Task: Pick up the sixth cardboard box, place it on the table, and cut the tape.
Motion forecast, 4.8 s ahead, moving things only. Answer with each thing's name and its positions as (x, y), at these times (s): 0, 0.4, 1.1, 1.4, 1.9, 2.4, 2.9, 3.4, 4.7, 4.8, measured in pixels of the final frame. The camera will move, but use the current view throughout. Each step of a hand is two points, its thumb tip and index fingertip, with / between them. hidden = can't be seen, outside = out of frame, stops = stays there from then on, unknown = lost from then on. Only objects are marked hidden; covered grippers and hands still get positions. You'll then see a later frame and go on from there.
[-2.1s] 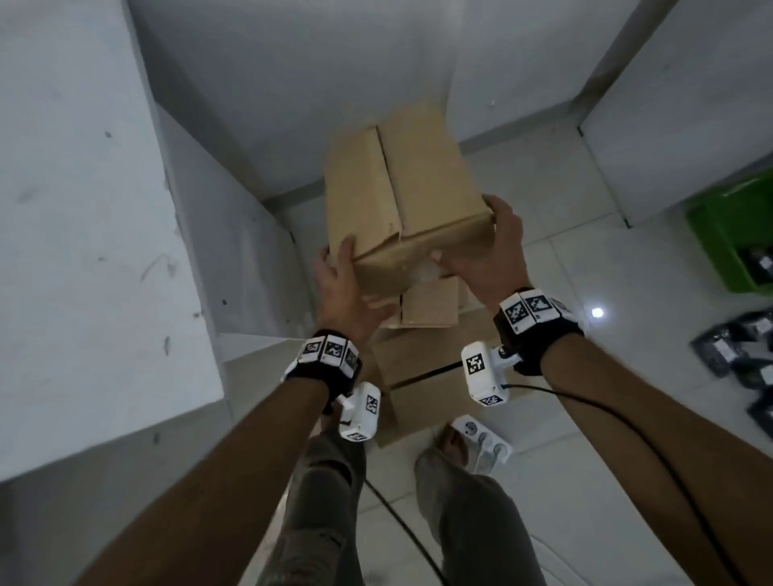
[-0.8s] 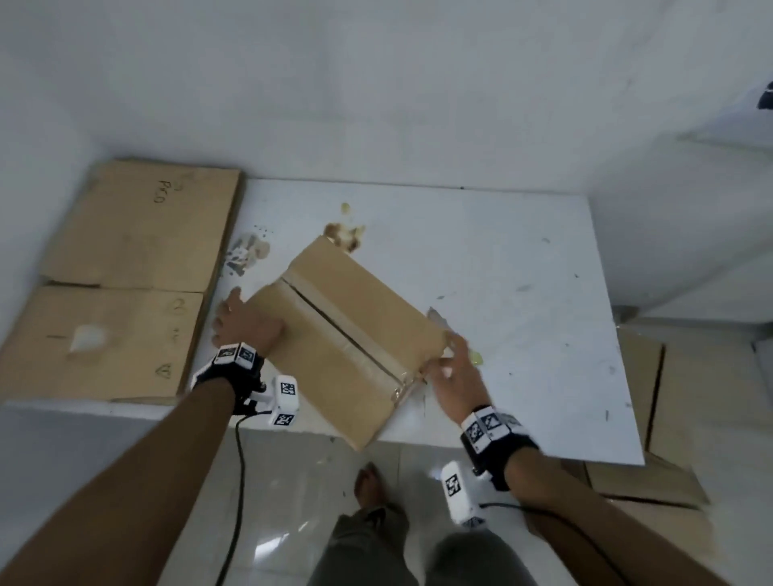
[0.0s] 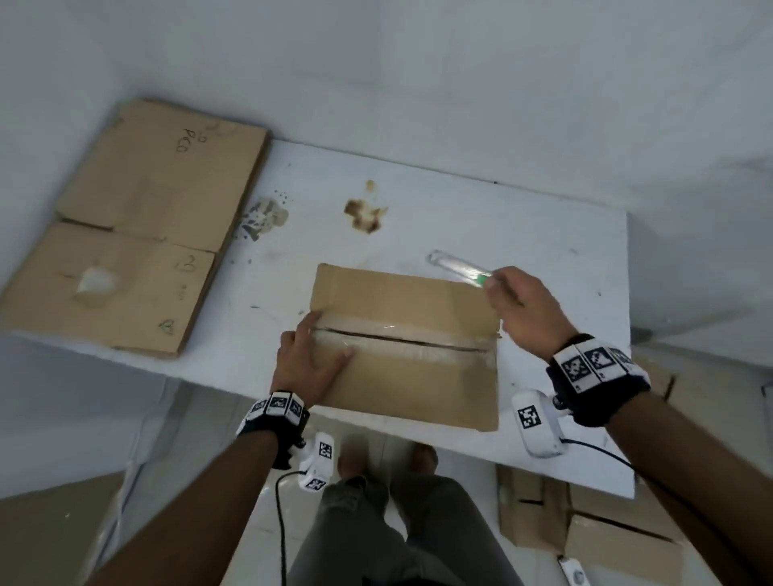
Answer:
utility knife with green slider: (469, 271) (368, 318) (468, 341) (497, 347) (531, 353) (540, 370) (527, 382) (544, 377) (515, 411) (559, 398)
left hand: (351, 347)/(320, 312) (341, 342)/(315, 311) (342, 342)/(319, 310) (420, 371)/(432, 347) (477, 373)/(449, 354) (478, 372)/(444, 359) (474, 372)/(442, 360) (459, 374)/(454, 352) (466, 346)/(464, 311) (458, 352)/(461, 315)
right hand: (484, 281)/(487, 292) (371, 322)/(393, 319) (477, 336)/(465, 336) (517, 343)/(496, 343) (546, 354)/(537, 346) (553, 374)/(548, 368) (534, 387)/(532, 382) (554, 389)/(553, 386) (531, 414)/(525, 416) (571, 402)/(570, 405)

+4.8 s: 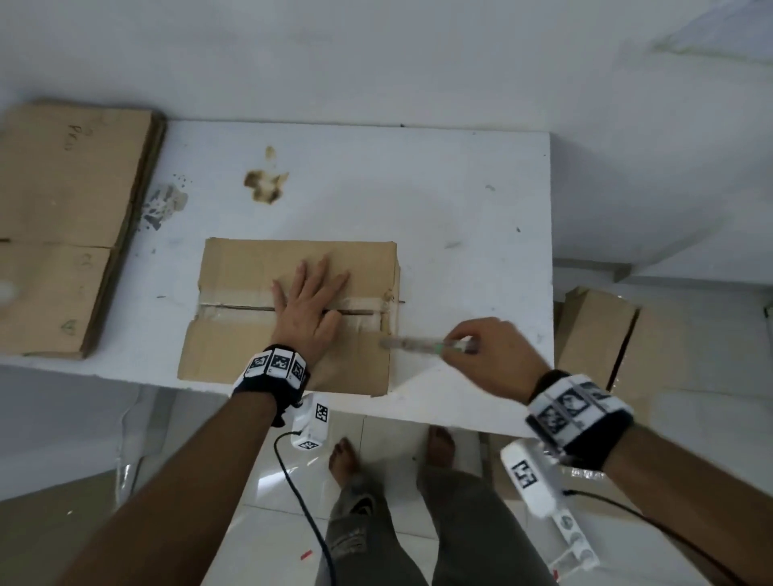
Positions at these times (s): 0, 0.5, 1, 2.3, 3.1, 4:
brown cardboard box with yellow printed inside: (292, 314) (286, 326) (238, 316) (184, 248) (178, 246) (168, 242)
utility knife with green slider: (431, 346) (307, 257) (260, 318) (285, 251) (285, 229) (300, 245)
left hand: (335, 312)/(344, 274) (290, 346)/(240, 384) (228, 331)/(160, 268) (188, 252)/(209, 213) (184, 234)/(190, 214) (237, 273)/(237, 239)
right hand: (440, 349)/(445, 352) (323, 263)/(337, 257) (273, 335)/(266, 333) (284, 246)/(279, 265) (288, 225)/(288, 244) (301, 243)/(303, 254)

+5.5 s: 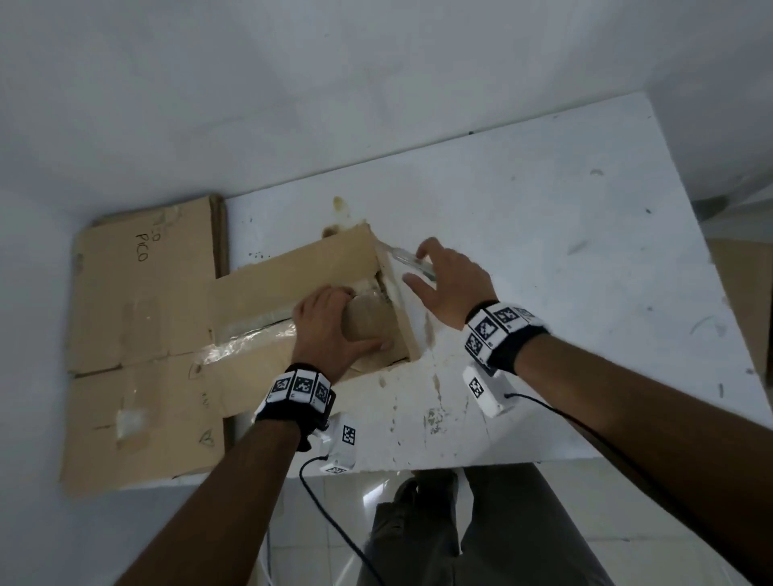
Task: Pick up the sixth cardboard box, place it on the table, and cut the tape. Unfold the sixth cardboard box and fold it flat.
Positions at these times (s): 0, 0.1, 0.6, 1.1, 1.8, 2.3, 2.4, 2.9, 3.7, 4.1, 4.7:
brown cardboard box with yellow printed inside: (312, 320) (306, 317) (302, 346) (309, 291) (359, 281) (292, 330) (309, 321) (359, 321) (355, 356) (340, 368) (331, 335)
utility knife with green slider: (417, 263) (452, 272) (531, 294) (534, 309) stops
left hand: (392, 347)/(358, 305) (382, 338)/(352, 304) (327, 440)/(339, 407) (329, 336)/(306, 329) (347, 362)/(315, 310) (352, 383)/(290, 308) (332, 375)/(304, 321) (336, 354)/(324, 350) (362, 432)/(278, 373) (381, 419)/(292, 366) (323, 394)/(335, 359)
right hand: (413, 271)/(423, 261) (459, 285)/(461, 277) (479, 321)/(482, 292) (425, 285)/(437, 279) (431, 275)/(478, 235) (332, 379)/(344, 366) (354, 373)/(387, 305) (424, 404)/(438, 373) (407, 329)/(387, 292) (310, 274)/(346, 238) (359, 374)/(351, 288)

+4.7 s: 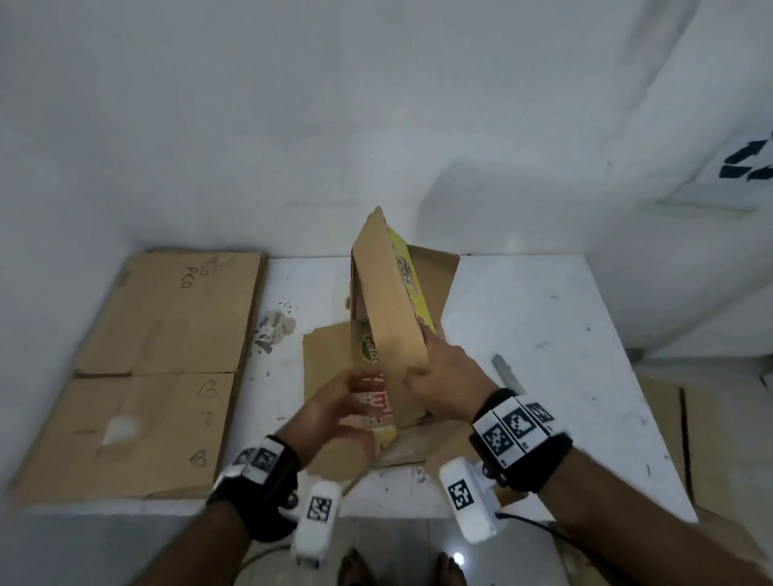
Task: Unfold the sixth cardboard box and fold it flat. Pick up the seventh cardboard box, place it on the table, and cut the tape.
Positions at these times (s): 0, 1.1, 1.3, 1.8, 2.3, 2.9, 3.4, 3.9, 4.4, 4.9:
brown cardboard box with yellow printed inside: (386, 344) (360, 369) (378, 392) (385, 393) (380, 385) (380, 396) (173, 369) (112, 370) (184, 372) (184, 372)
left hand: (367, 391)/(379, 368) (350, 371)/(340, 359) (336, 401)/(317, 408) (378, 372)/(351, 315) (382, 421)/(348, 370) (332, 455)/(305, 455) (91, 424)/(49, 417) (179, 473)/(138, 425) (488, 506)/(477, 498) (753, 585)/(722, 566)
right hand: (408, 370)/(409, 313) (393, 372)/(410, 357) (437, 385)/(447, 386) (384, 358)/(397, 309) (395, 416)/(403, 357) (429, 372)/(455, 364) (272, 341)/(289, 324) (224, 402)/(232, 373) (543, 483)/(543, 486) (762, 574)/(768, 571)

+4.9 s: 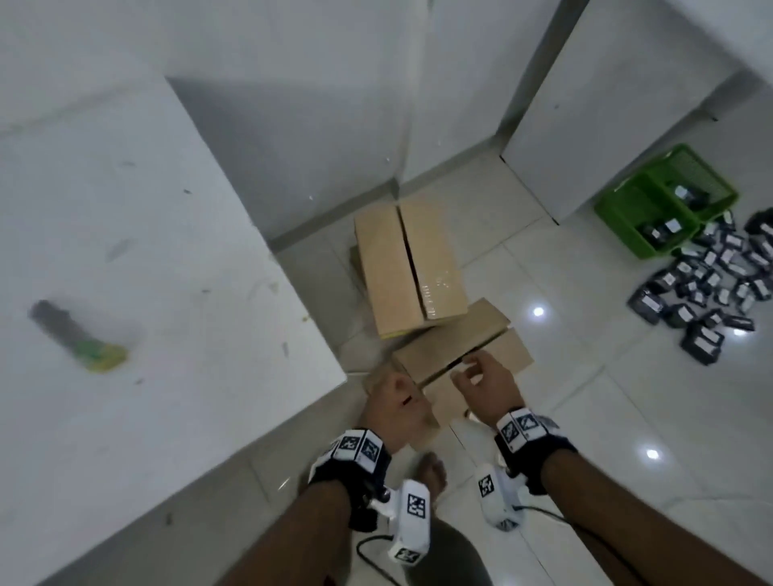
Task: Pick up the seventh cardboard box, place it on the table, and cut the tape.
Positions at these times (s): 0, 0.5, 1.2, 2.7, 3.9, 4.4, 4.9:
brown taped cardboard box: (408, 266) (426, 266) (255, 181) outside outside outside outside
utility knife with green slider: (79, 337) (79, 337) (79, 337) outside outside outside outside
left hand: (432, 400)/(414, 392) (420, 332)/(378, 300) (195, 361)/(108, 295) outside outside outside outside
right hand: (452, 374)/(461, 364) (454, 312)/(473, 293) outside outside outside outside outside

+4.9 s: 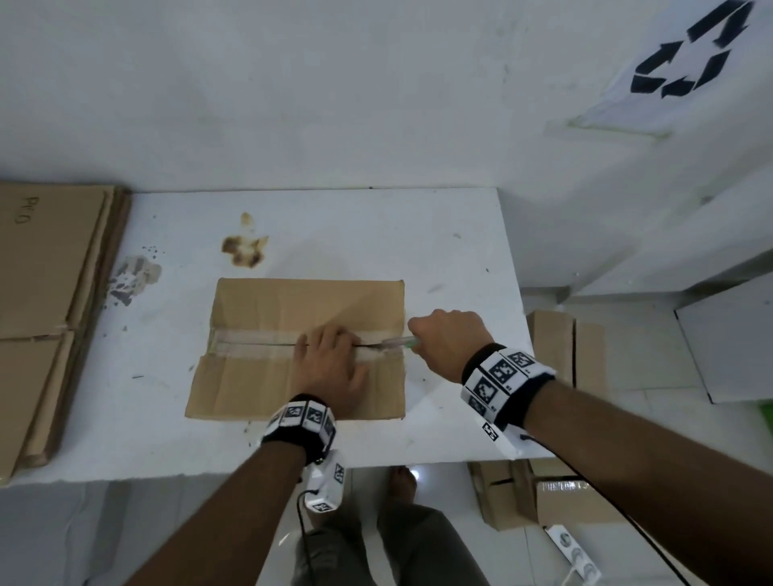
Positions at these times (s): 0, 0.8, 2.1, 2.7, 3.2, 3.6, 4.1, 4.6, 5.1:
brown taped cardboard box: (302, 348) (309, 349) (315, 352) (307, 349) (300, 377) (307, 388) (296, 395) (217, 377) (227, 374)
utility knife with green slider: (402, 343) (430, 344) (428, 354) (415, 305) (345, 307) (375, 329) (375, 259) (349, 370) (343, 323)
left hand: (358, 367)/(349, 347) (361, 350)/(347, 352) (378, 344)/(370, 309) (331, 356)/(324, 328) (281, 379)/(201, 384) (308, 383)/(241, 322) (290, 384)/(240, 318) (258, 350)/(247, 329) (276, 338)/(240, 315)
right hand: (419, 338)/(422, 340) (448, 349)/(434, 331) (443, 356)/(436, 347) (420, 314)/(430, 323) (348, 325)/(361, 321) (370, 335)/(379, 326) (382, 267)/(393, 259) (346, 361)/(339, 381) (350, 320)/(351, 342)

